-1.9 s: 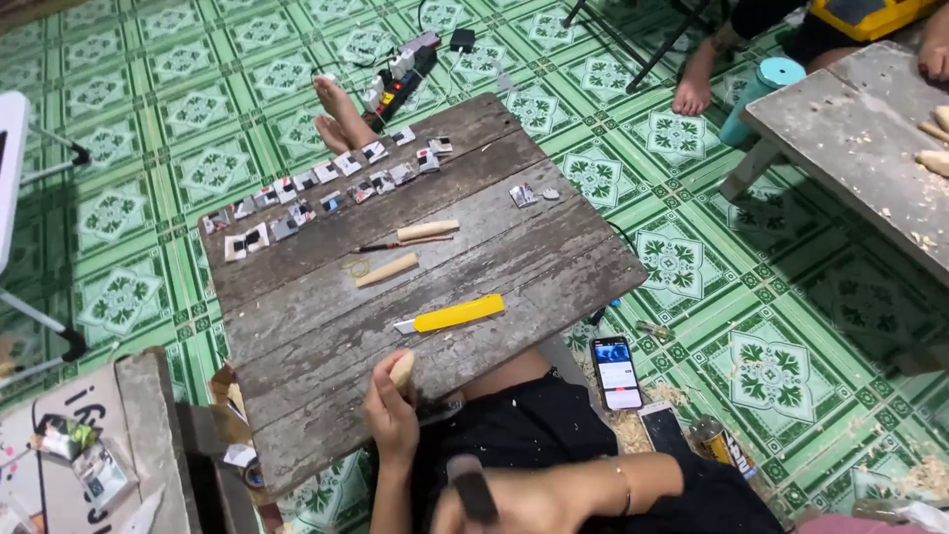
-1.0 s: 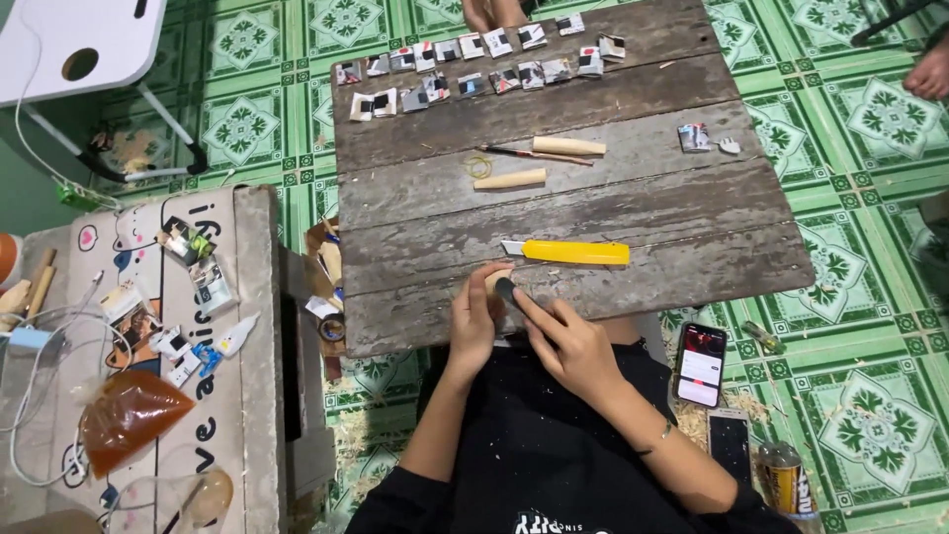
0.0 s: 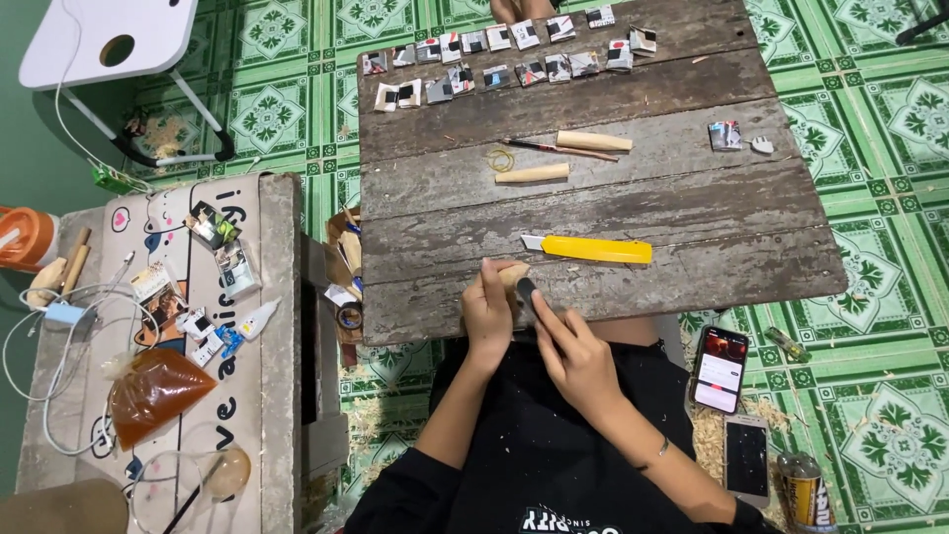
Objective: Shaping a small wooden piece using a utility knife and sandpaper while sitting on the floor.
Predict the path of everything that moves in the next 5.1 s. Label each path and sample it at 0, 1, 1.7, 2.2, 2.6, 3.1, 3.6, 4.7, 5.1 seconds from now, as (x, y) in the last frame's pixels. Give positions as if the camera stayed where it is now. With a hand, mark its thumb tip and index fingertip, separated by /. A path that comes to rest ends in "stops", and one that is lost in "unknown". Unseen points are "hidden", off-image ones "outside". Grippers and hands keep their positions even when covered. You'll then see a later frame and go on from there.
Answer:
dark grey flat sanding file: (535, 304) (539, 302) (532, 298) (529, 304) (534, 304) (533, 308) (553, 299) (533, 302) (570, 300)
left hand: (481, 264)/(521, 270) (477, 264)/(521, 269) (475, 267)/(519, 272) (474, 264)/(519, 268) (483, 268)/(521, 274) (481, 265)/(521, 277) (476, 267)/(521, 275) (508, 272)/(530, 288) (494, 263)/(528, 275)
right hand: (542, 324)/(531, 291) (547, 327)/(539, 293) (542, 317)/(530, 284) (534, 324)/(525, 290) (539, 325)/(531, 291) (544, 327)/(535, 293) (556, 319)/(552, 285) (550, 322)/(537, 294) (581, 321)/(573, 291)

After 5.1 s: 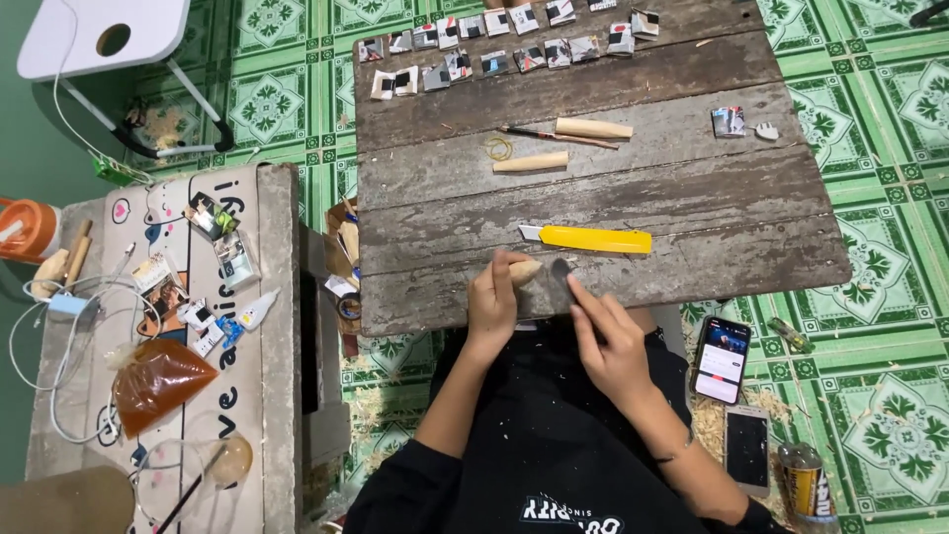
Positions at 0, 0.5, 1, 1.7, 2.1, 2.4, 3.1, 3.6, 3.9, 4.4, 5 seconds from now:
small tapered carved wooden piece: (522, 271) (519, 256) (522, 257) (515, 263) (503, 256) (504, 254) (500, 253) (502, 258) (504, 253) (507, 254) (508, 259)
dark grey flat sanding file: (571, 289) (537, 287) (546, 286) (536, 267) (523, 289) (521, 289) (522, 273) (527, 265) (518, 280) (517, 290) (542, 268)
left hand: (494, 253)/(528, 265) (510, 264)/(534, 238) (511, 273)/(529, 240) (508, 278)/(521, 241) (497, 273)/(508, 236) (493, 265)/(507, 229) (484, 268)/(509, 240) (484, 256)/(518, 246) stops
right hand: (581, 311)/(573, 281) (551, 305)/(539, 275) (556, 304)/(544, 273) (538, 297)/(531, 267) (532, 308)/(525, 276) (530, 306)/(521, 274) (529, 298)/(522, 266) (538, 288)/(529, 256) (538, 295)/(526, 267) (532, 309)/(517, 283) (545, 300)/(532, 272)

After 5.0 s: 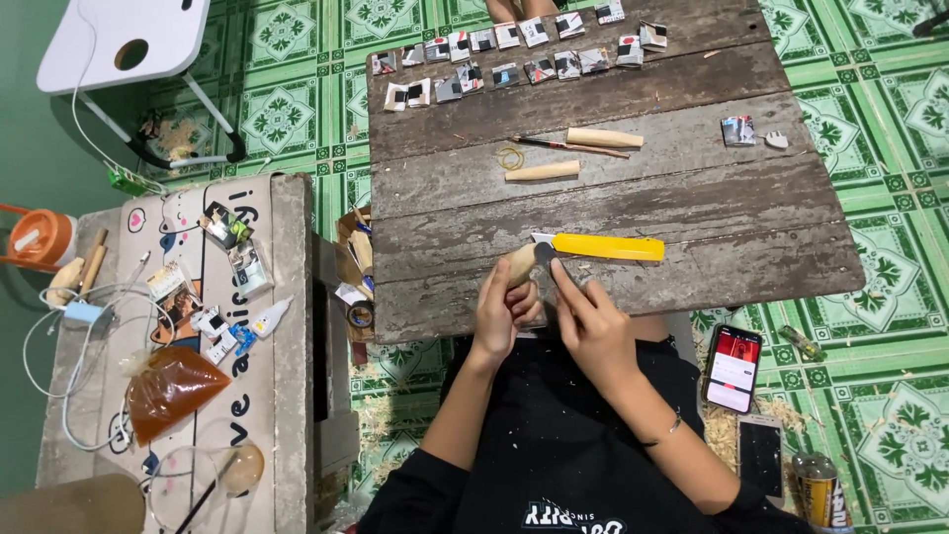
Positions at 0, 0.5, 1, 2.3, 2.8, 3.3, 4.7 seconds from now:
dark grey flat sanding file: (555, 273) (544, 283) (540, 288) (586, 284) (566, 291) (561, 299) (650, 215)
left hand: (502, 260)/(534, 248) (505, 258)/(534, 244) (506, 263)/(535, 252) (518, 268)/(534, 247) (520, 267)/(538, 248) (513, 264)/(527, 250) (384, 292)/(377, 280)
right hand: (557, 305)/(545, 277) (556, 307)/(540, 277) (557, 308)/(543, 280) (583, 294)/(568, 261) (563, 301)/(557, 269) (564, 305)/(553, 275) (696, 211)/(672, 205)

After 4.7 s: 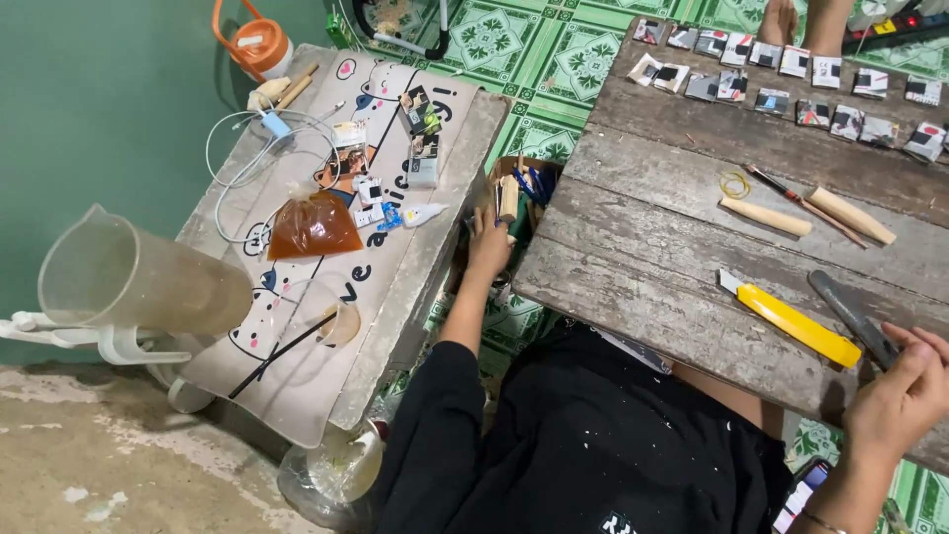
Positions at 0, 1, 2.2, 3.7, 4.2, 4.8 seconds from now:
small tapered carved wooden piece: hidden hidden (706, 359) (678, 332) (701, 318) (688, 349)
dark grey flat sanding file: (856, 320) (875, 340) stops
reddish-brown sandpaper piece: hidden (608, 314) (732, 307) (674, 322) stops
left hand: (510, 246)/(507, 232) (549, 363)/(559, 338) (682, 331)/(705, 275) (657, 367)/(680, 287) stops
right hand: (929, 345)/(889, 324) (700, 376)/(690, 339) (689, 378)/(705, 340) (690, 344)/(677, 320) (702, 341)/(696, 318) (694, 357)/(691, 336)

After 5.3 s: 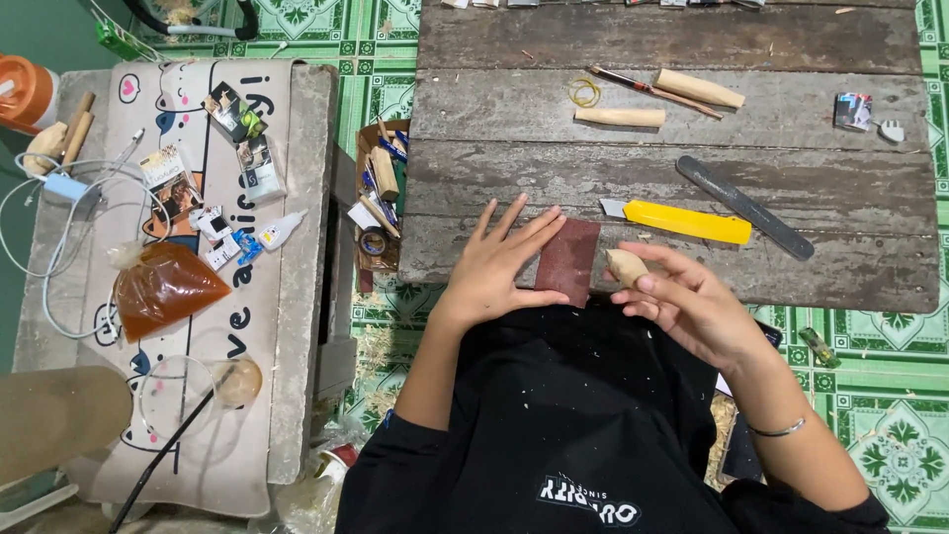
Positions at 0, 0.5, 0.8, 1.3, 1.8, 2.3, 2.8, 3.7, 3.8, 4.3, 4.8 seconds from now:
small tapered carved wooden piece: (627, 268) (582, 248) (579, 249) (591, 250) (586, 243) (567, 245) (556, 260) (617, 295) (616, 307) (631, 362) (697, 407)
dark grey flat sanding file: (744, 208) (744, 208) (744, 208) (744, 208) (744, 208) (744, 208) (744, 208) (744, 208) (744, 208) (745, 205) (807, 193)
reddish-brown sandpaper piece: (568, 261) (567, 267) (566, 267) (569, 263) (566, 265) (558, 269) (564, 259) (551, 205) stops
left hand: (567, 307)/(564, 221) (568, 308)/(567, 221) (568, 308)/(567, 222) (568, 308)/(567, 222) (569, 309)/(569, 222) (566, 309)/(566, 222) (567, 309)/(563, 219) (553, 247)/(548, 201) (598, 305)/(596, 245) (645, 383)/(656, 342) (672, 400)/(726, 377)
right hand: (643, 285)/(622, 246) (589, 267)/(572, 244) (582, 269)/(566, 257) (576, 278)/(570, 269) (576, 271)/(565, 256) (560, 268)/(558, 253) (564, 264)/(563, 265) (640, 303)/(611, 263) (640, 312)/(614, 272) (771, 221)/(818, 182) (812, 237)/(828, 201)

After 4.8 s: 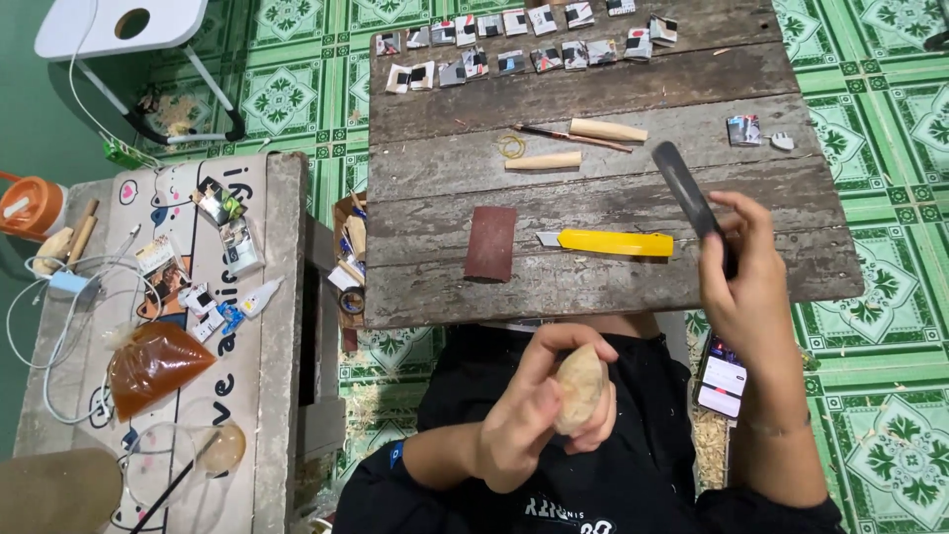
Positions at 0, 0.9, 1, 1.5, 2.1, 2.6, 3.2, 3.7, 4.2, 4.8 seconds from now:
small tapered carved wooden piece: (580, 389) (553, 348) (548, 349) (540, 369) (537, 395) (536, 371) (528, 373) (533, 375) (544, 390) (550, 381)
dark grey flat sanding file: (694, 205) (607, 380) (593, 389) (578, 407) (611, 398) (605, 385) (594, 385) (649, 390) (605, 395) (602, 397)
left hand: (554, 384)/(606, 361) (516, 331)/(587, 312) (513, 333)/(586, 313) (504, 346)/(579, 332) (507, 388)/(567, 349) (499, 368)/(564, 340) (506, 367)/(570, 340) (497, 346)/(571, 349) (511, 364)/(581, 363) (524, 372)/(577, 345)
right hand: (707, 241)/(710, 209) (610, 391)/(599, 381) (608, 403)/(583, 399) (596, 414)/(575, 411) (610, 416)/(602, 401) (605, 398)/(593, 386) (593, 392)/(584, 380) (636, 407)/(628, 382) (597, 402)/(586, 390) (599, 399)/(589, 387)

